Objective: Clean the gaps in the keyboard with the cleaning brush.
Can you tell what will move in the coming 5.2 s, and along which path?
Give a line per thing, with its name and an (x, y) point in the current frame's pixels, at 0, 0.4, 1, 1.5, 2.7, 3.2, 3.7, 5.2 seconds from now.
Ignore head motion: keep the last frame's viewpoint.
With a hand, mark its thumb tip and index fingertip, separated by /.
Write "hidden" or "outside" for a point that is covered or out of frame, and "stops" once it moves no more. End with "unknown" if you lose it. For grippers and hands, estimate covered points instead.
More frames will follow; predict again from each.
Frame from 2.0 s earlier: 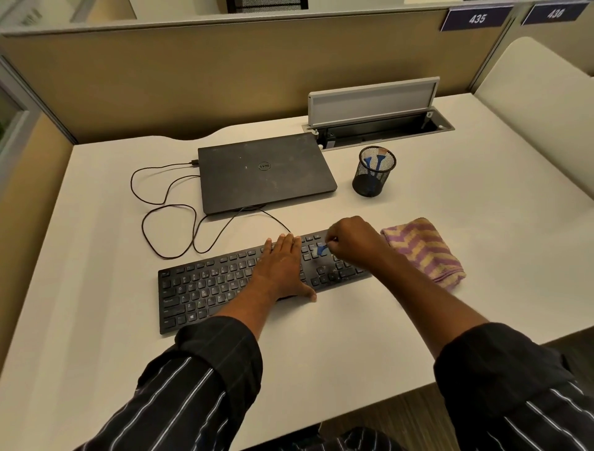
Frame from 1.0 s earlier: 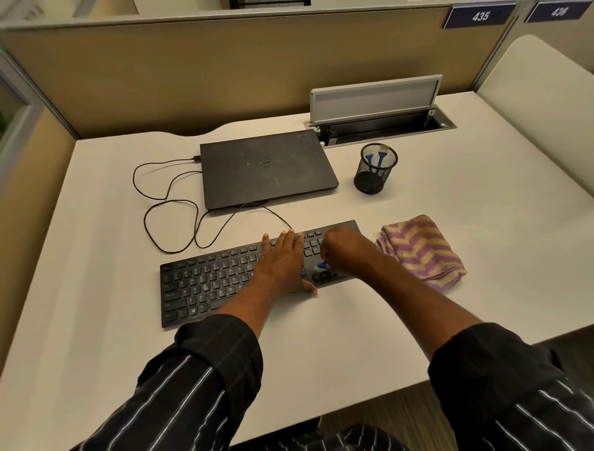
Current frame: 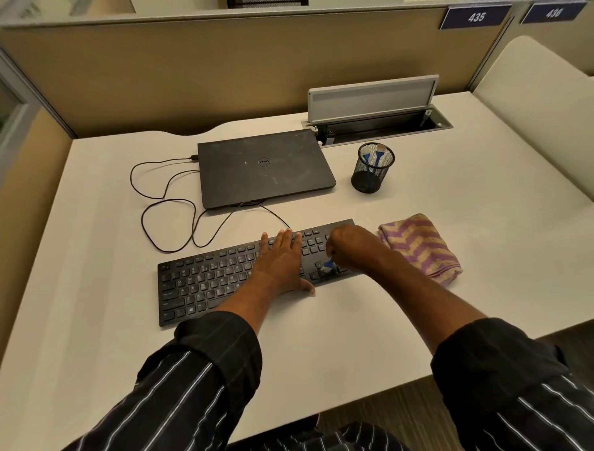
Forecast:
small blue cleaning brush: (330, 264) (336, 274) (335, 253) (338, 262) (333, 258) (348, 260) (359, 265) (349, 250)
left hand: (316, 288)/(298, 229) (315, 289)/(299, 229) (318, 288)/(300, 230) (319, 285)/(300, 231) (323, 286)/(303, 231) (329, 282)/(312, 229) stops
right hand: (329, 257)/(326, 252) (334, 266)/(333, 256) (341, 246)/(339, 252) (341, 253)/(344, 253) (342, 253)/(335, 248) (356, 254)/(348, 249) (360, 261)/(355, 253) (352, 241)/(352, 243)

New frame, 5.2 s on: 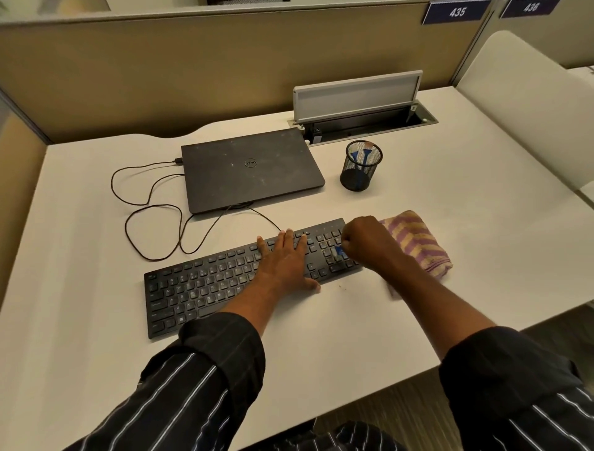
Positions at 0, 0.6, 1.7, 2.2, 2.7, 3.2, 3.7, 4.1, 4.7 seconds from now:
small blue cleaning brush: (341, 250) (327, 254) (322, 245) (319, 239) (333, 236) (334, 244) (338, 252) (340, 258) (336, 220)
right hand: (344, 241)/(344, 242) (328, 249)/(328, 246) (328, 238)/(322, 236) (322, 234)/(319, 230) (332, 235)/(333, 228) (335, 239)/(335, 233) (337, 241)/(338, 236) (340, 248)/(342, 245) (342, 221)/(338, 215)

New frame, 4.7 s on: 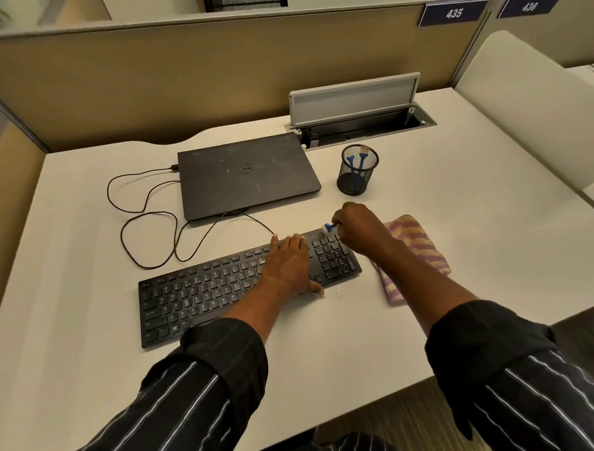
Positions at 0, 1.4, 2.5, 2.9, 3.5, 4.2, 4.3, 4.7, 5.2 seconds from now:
small blue cleaning brush: (331, 226) (345, 263) (327, 232) (332, 231) (338, 233) (336, 244) (336, 257) (343, 258) (340, 242)
right hand: (338, 227)/(334, 220) (345, 255)/(346, 252) (333, 226)/(329, 224) (334, 226)/(334, 223) (344, 230)/(342, 228) (344, 237)/(338, 237) (339, 247)/(334, 245) (348, 249)/(343, 247) (349, 235)/(341, 234)

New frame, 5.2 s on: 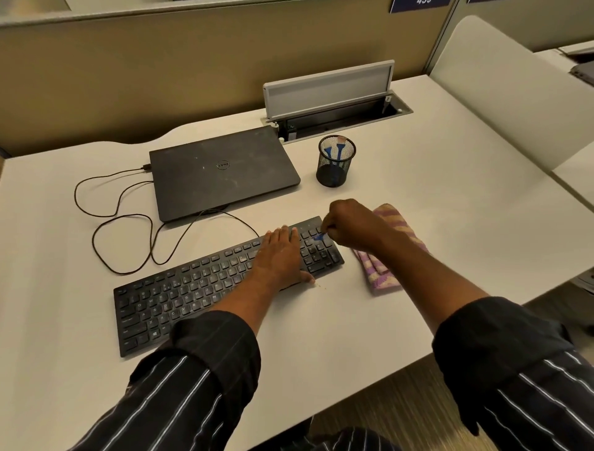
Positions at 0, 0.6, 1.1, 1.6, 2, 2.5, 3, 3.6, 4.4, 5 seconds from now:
small blue cleaning brush: (320, 235) (325, 239) (341, 261) (327, 224) (325, 231) (337, 247) (334, 224) (340, 240) (331, 216) (344, 253)
right hand: (328, 227)/(321, 226) (326, 236)/(329, 231) (341, 252)/(342, 248) (332, 222)/(330, 217) (340, 225)/(324, 224) (347, 234)/(339, 239) (337, 222)/(332, 216) (341, 234)/(340, 231) (344, 212)/(332, 208) (355, 248)/(345, 248)

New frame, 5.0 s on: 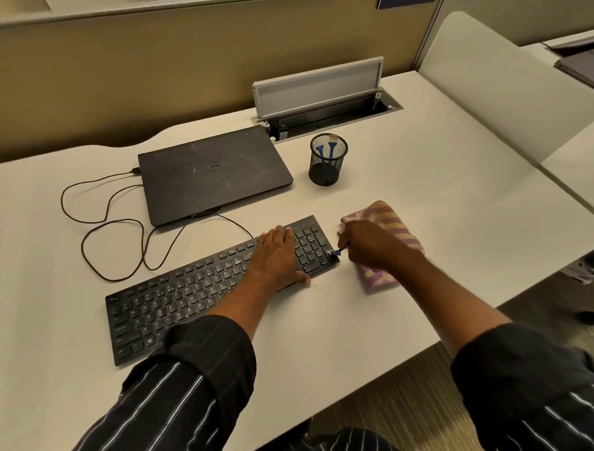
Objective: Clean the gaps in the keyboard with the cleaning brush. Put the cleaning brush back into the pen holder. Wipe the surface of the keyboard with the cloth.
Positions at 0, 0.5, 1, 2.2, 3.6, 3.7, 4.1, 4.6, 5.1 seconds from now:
small blue cleaning brush: (339, 251) (333, 211) (321, 197) (304, 195) (306, 200) stops
pink and yellow zigzag cloth: (383, 237) (383, 237) (383, 237) (373, 237) (273, 245) (274, 247) (223, 264) (243, 255) (278, 248)
left hand: (312, 277)/(288, 224) (321, 245)/(304, 233) (315, 186)/(316, 199) (348, 197)/(334, 206) (225, 282)/(200, 247) (206, 319)/(177, 258) (193, 333)/(171, 266) (193, 331)/(171, 262) (196, 328)/(171, 261)
right hand: (350, 247)/(340, 246) (350, 215)/(342, 207) (327, 198)/(324, 199) (375, 218)/(383, 209) (262, 274)/(279, 227) (262, 266)/(281, 225) (200, 281)/(225, 242) (252, 266)/(248, 241) (271, 261)/(263, 239)

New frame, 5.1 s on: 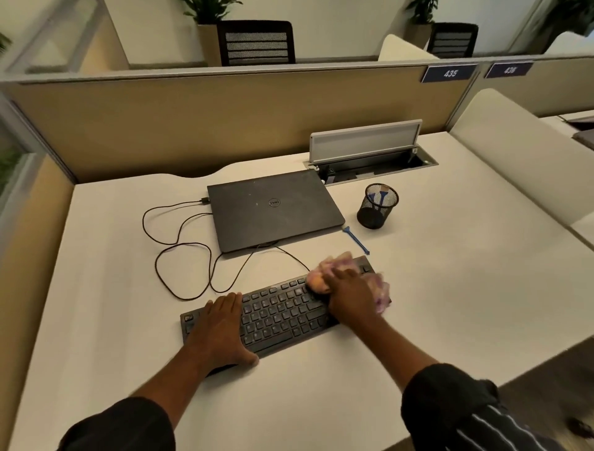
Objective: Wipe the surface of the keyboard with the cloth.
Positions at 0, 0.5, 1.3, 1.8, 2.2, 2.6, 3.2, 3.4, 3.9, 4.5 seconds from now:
pink and yellow zigzag cloth: (350, 285) (366, 278) (364, 274) (318, 292) (300, 296) (343, 286) (293, 301) (334, 288) (247, 326) (235, 325)
left hand: (264, 354)/(240, 287) (263, 355)/(240, 286) (262, 355)/(241, 287) (262, 357)/(240, 288) (256, 358)/(225, 292) (240, 365)/(210, 296) (235, 366)/(205, 298) (227, 370)/(204, 297) (224, 372)/(204, 298) (215, 378)/(188, 299)
right hand: (330, 296)/(321, 274) (353, 279)/(347, 266) (340, 270)/(337, 264) (302, 294)/(300, 275) (273, 296)/(274, 285) (324, 272)/(315, 276) (277, 305)/(270, 286) (315, 287)/(316, 273) (220, 329)/(224, 311) (197, 323)/(200, 313)

